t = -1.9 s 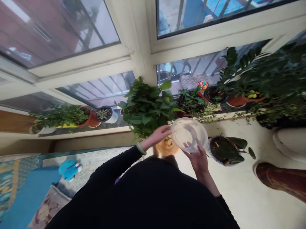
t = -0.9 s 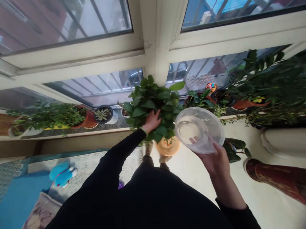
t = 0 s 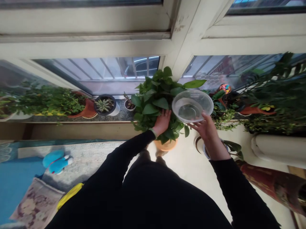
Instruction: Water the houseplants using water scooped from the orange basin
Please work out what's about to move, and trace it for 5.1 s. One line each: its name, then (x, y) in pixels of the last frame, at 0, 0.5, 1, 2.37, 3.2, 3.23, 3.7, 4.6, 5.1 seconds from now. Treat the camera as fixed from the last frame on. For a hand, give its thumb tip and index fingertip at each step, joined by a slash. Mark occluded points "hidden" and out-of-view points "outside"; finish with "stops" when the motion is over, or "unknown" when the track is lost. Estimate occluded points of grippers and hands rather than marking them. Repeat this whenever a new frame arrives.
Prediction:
clear plastic bowl: (192, 106) (189, 105) (185, 103) (192, 103) (189, 101) (189, 101) (188, 101) (184, 102) (183, 103)
left hand: (166, 118)/(170, 111) (167, 119)/(171, 112) (167, 119)/(170, 113) (164, 109)/(162, 96) (163, 98)/(163, 100) (163, 98)/(163, 100) (162, 97)/(162, 99) (161, 109)/(157, 102) (160, 110)/(156, 100)
right hand: (200, 112)/(200, 112) (195, 109)/(199, 109) (190, 107)/(197, 105) (200, 106)/(200, 108) (196, 104)/(198, 106) (196, 104)/(198, 106) (194, 105)/(196, 106) (188, 105)/(196, 106) (187, 105)/(196, 104)

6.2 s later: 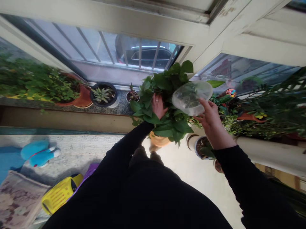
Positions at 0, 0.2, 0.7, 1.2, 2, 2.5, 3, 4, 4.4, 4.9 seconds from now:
clear plastic bowl: (192, 98) (192, 98) (191, 98) (202, 102) (194, 98) (188, 97) (198, 99) (228, 125) (229, 135) (232, 147)
left hand: (169, 107)/(163, 95) (168, 108)/(162, 95) (168, 108)/(163, 95) (167, 108)/(163, 95) (167, 107)/(162, 95) (167, 108)/(163, 95) (167, 108)/(162, 95) (176, 129)/(183, 121) (171, 139)/(179, 141) (173, 109)/(182, 107)
right hand: (198, 98)/(205, 100) (197, 98)/(205, 101) (197, 96)/(205, 98) (211, 105)/(208, 108) (201, 100)/(206, 102) (193, 98)/(204, 98) (207, 103)/(207, 104) (246, 140)/(227, 130) (245, 150)/(229, 141) (246, 162)/(232, 153)

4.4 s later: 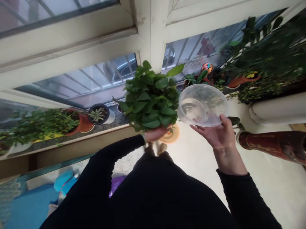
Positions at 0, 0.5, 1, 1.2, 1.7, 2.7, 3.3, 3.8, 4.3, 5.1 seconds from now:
clear plastic bowl: (203, 106) (213, 116) (217, 126) (214, 128) (205, 116) (178, 89) (134, 107) (120, 128) (126, 121) (127, 122)
left hand: (165, 131)/(173, 130) (155, 105)/(162, 99) (165, 124)/(170, 113) (161, 133)/(160, 123) (158, 127)/(161, 122) (151, 125)/(152, 122) (121, 122)/(125, 121) (105, 126)/(113, 127) (114, 122)/(120, 123) (116, 120)/(121, 123)
right hand: (218, 114)/(207, 112) (227, 124)/(217, 121) (231, 135)/(223, 130) (228, 136)/(219, 132) (218, 123)/(209, 121) (191, 93)/(185, 93) (139, 110)/(138, 109) (123, 129)/(126, 127) (129, 123)/(132, 124) (129, 119)/(133, 123)

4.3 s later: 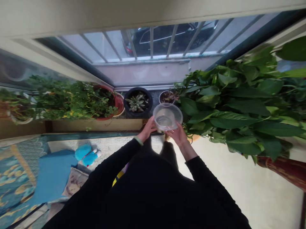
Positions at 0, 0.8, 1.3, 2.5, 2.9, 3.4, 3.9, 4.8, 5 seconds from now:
left hand: (154, 115)/(156, 116) (156, 112)/(158, 115) (157, 110)/(158, 114) (157, 107)/(159, 112) (157, 108)/(158, 112) (158, 114)/(159, 115) stops
right hand: (174, 122)/(174, 121) (174, 116)/(172, 119) (176, 114)/(172, 118) (178, 113)/(172, 117) (179, 113)/(172, 117) (177, 116)/(173, 119) stops

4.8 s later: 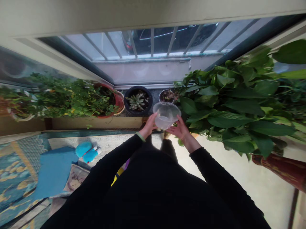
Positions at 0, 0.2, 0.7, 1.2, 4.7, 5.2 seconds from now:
left hand: (156, 111)/(157, 113) (157, 110)/(158, 113) (158, 108)/(158, 111) (158, 107)/(158, 111) (159, 107)/(159, 111) (152, 118)/(154, 120)
right hand: (175, 114)/(171, 118) (175, 115)/(172, 118) (176, 113)/(172, 117) (177, 112)/(171, 116) (177, 111)/(172, 116) (173, 124)/(172, 121)

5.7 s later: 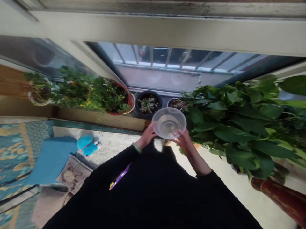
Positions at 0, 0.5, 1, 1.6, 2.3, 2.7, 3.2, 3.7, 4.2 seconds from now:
clear plastic bowl: (169, 123) (168, 114) (167, 111) (167, 111) (168, 110) (167, 108) (168, 106) (167, 106) (167, 108)
left hand: (155, 122)/(158, 122) (155, 117)/(161, 115) (155, 116)/(163, 114) (156, 116)/(164, 114) (156, 116)/(165, 113) (155, 114)/(164, 111) (155, 111)/(164, 108) (155, 111)/(164, 109) (155, 114)/(164, 111)
right hand: (176, 129)/(179, 126) (174, 115)/(179, 113) (172, 114)/(181, 109) (171, 117)/(181, 109) (172, 117)/(181, 108) (171, 114)/(180, 105) (170, 110)/(180, 102) (170, 110)/(179, 103) (172, 114)/(179, 106)

